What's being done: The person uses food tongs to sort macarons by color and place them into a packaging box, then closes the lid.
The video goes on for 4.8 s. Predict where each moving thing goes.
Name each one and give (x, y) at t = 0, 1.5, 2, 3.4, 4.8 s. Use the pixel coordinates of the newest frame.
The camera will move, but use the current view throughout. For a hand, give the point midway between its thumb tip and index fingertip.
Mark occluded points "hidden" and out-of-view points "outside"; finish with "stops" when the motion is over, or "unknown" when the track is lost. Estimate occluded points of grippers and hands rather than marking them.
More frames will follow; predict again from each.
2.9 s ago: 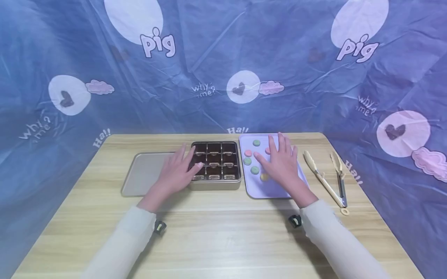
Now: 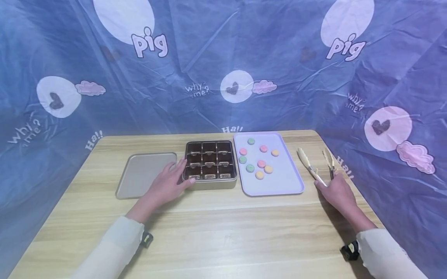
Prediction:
cream and steel food tongs: (324, 175) (325, 173) (323, 172) (299, 172) (294, 171)
right hand: (333, 183) (334, 180) (334, 172) (309, 173) (305, 173)

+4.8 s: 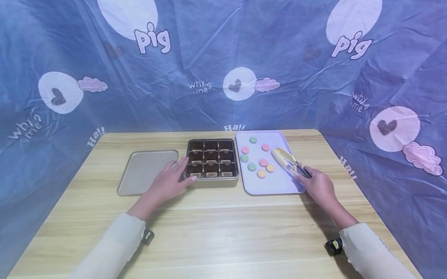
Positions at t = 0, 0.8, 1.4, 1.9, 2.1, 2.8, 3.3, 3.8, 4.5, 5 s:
cream and steel food tongs: (297, 170) (297, 171) (297, 171) (297, 171) (296, 171) (298, 170) (301, 173) (306, 177) (303, 180) (300, 177)
yellow macaron: (278, 151) (278, 151) (279, 152) (278, 153) (278, 153) (279, 154) (280, 156) (284, 160) (283, 163) (279, 160)
right hand: (307, 173) (307, 173) (307, 173) (307, 173) (306, 173) (308, 173) (313, 177) (317, 182) (315, 186) (312, 182)

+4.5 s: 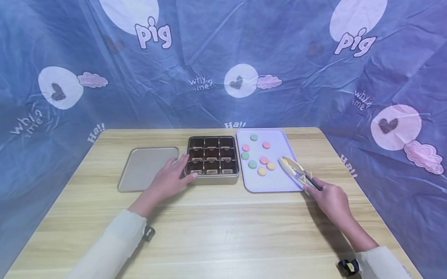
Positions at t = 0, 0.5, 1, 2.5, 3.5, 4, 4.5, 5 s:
cream and steel food tongs: (304, 178) (300, 175) (290, 167) (236, 165) (219, 172) (219, 172) (225, 170) (245, 166)
yellow macaron: (284, 160) (280, 158) (268, 150) (213, 154) (197, 165) (197, 172) stops
right hand: (315, 184) (312, 180) (302, 173) (246, 171) (230, 178) (230, 178) (237, 177) (258, 173)

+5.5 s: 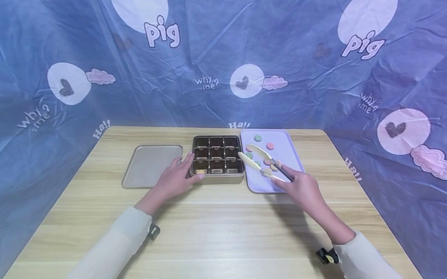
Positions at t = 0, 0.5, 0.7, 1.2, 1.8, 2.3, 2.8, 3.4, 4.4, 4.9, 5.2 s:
cream and steel food tongs: (270, 167) (288, 172) (294, 174) (301, 179) (301, 184) (300, 185) (300, 183) (293, 174) (252, 162) (234, 162) (229, 162)
yellow macaron: (275, 167) (275, 167) (275, 167) (275, 167) (275, 167) (274, 167) (273, 166) (268, 156) (226, 149) (208, 152) (204, 152)
right hand: (283, 174) (302, 178) (308, 181) (314, 185) (313, 191) (311, 192) (312, 190) (306, 181) (264, 169) (243, 167) (238, 166)

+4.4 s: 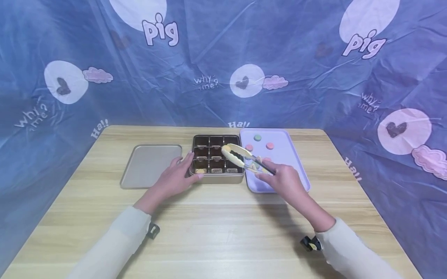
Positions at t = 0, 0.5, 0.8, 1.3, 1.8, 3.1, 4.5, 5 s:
cream and steel food tongs: (252, 162) (234, 163) (229, 162) (228, 163) (239, 163) (294, 183) (292, 190) (291, 190)
yellow macaron: (226, 149) (208, 152) (203, 152) (202, 158) stops
right hand: (264, 169) (243, 167) (238, 166) (236, 167) (247, 168) (303, 189) (303, 197) (302, 198)

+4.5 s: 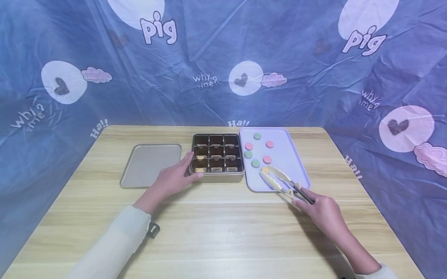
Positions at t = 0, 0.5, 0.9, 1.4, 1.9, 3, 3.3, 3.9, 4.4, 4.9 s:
cream and steel food tongs: (292, 189) (291, 189) (291, 188) (290, 179) (276, 171) (239, 153) (232, 150) (226, 148) (227, 149) (237, 151)
yellow macaron: (265, 170) (265, 170) (265, 170) (262, 160) (247, 153) (214, 143) (208, 140) (203, 141) (201, 145) (201, 145)
right hand: (303, 196) (302, 196) (302, 195) (301, 186) (287, 178) (248, 158) (240, 154) (234, 152) (235, 152) (246, 154)

